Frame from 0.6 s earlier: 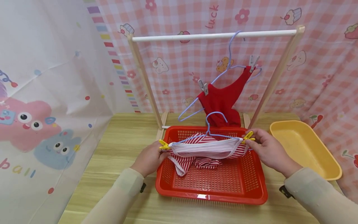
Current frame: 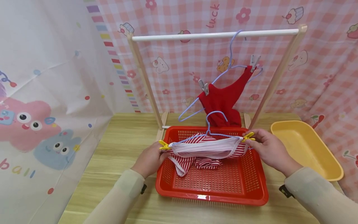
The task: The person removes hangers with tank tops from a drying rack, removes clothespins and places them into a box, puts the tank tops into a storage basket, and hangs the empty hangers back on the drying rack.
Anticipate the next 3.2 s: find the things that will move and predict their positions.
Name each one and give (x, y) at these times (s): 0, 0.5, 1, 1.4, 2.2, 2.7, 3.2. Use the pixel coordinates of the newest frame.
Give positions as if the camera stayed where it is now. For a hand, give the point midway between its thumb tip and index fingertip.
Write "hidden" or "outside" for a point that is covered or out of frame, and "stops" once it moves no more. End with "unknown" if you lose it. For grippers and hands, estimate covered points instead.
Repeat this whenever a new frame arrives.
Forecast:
yellow clothespin: (248, 138) (248, 137) (249, 137) (250, 137) (256, 135) (273, 130) (288, 133)
right hand: (240, 138) (241, 137) (243, 138) (244, 136) (251, 134) (262, 130) (279, 132)

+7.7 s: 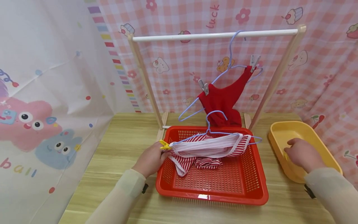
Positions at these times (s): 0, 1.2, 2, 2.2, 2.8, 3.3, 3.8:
red and white striped tank top: (206, 149) (204, 149) (188, 153) (184, 154) (216, 145) (215, 145) (213, 145)
right hand: (282, 146) (222, 141) (187, 146) (180, 145) (166, 144) (164, 144) (163, 146)

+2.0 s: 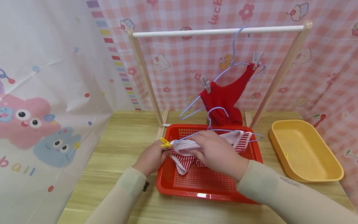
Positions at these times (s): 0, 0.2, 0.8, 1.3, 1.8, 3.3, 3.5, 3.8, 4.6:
red and white striped tank top: (189, 152) (185, 153) (217, 144) (215, 143) (214, 143) stops
right hand: (188, 145) (181, 144) (167, 143) (164, 143) (163, 145) (162, 148) stops

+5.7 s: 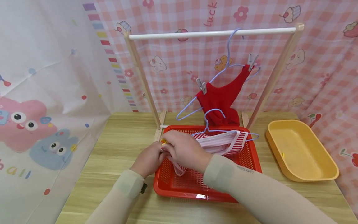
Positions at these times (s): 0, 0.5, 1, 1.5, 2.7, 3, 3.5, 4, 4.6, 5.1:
yellow clothespin: (163, 142) (170, 143) (190, 143) (223, 138) (283, 132) (283, 136) (283, 140) (283, 144) (286, 146) (290, 151)
red and white striped tank top: (212, 144) (214, 143) (184, 151) (202, 149) stops
right hand: (162, 144) (168, 144) (185, 144) (216, 139) (275, 131) (276, 136) (276, 140) (277, 143) (279, 147) (286, 151)

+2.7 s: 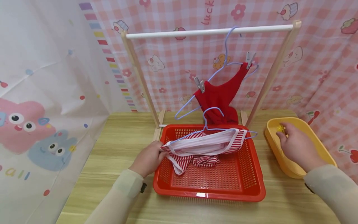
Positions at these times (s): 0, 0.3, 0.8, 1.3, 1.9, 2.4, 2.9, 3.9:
yellow clothespin: (281, 129) (281, 133) (282, 138) (281, 141) (284, 143) (288, 148) (289, 152) (289, 154)
right hand: (273, 129) (274, 133) (275, 138) (275, 141) (278, 145) (285, 148) (285, 153) (282, 143)

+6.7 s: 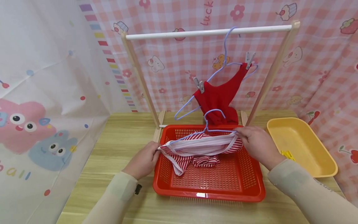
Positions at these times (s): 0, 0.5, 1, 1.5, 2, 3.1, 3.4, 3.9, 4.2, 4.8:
light purple wire hanger: (206, 129) (205, 129) (201, 130) (199, 131) (195, 132) (194, 136) (193, 136) (192, 134) (191, 134) (188, 134)
left hand: (163, 149) (160, 148) (157, 150) (156, 150) (158, 152) (157, 152) (157, 152) (157, 151) (155, 151) (153, 151)
right hand: (232, 131) (233, 132) (236, 133) (238, 134) (235, 133) (236, 134) (236, 134) (238, 132) stops

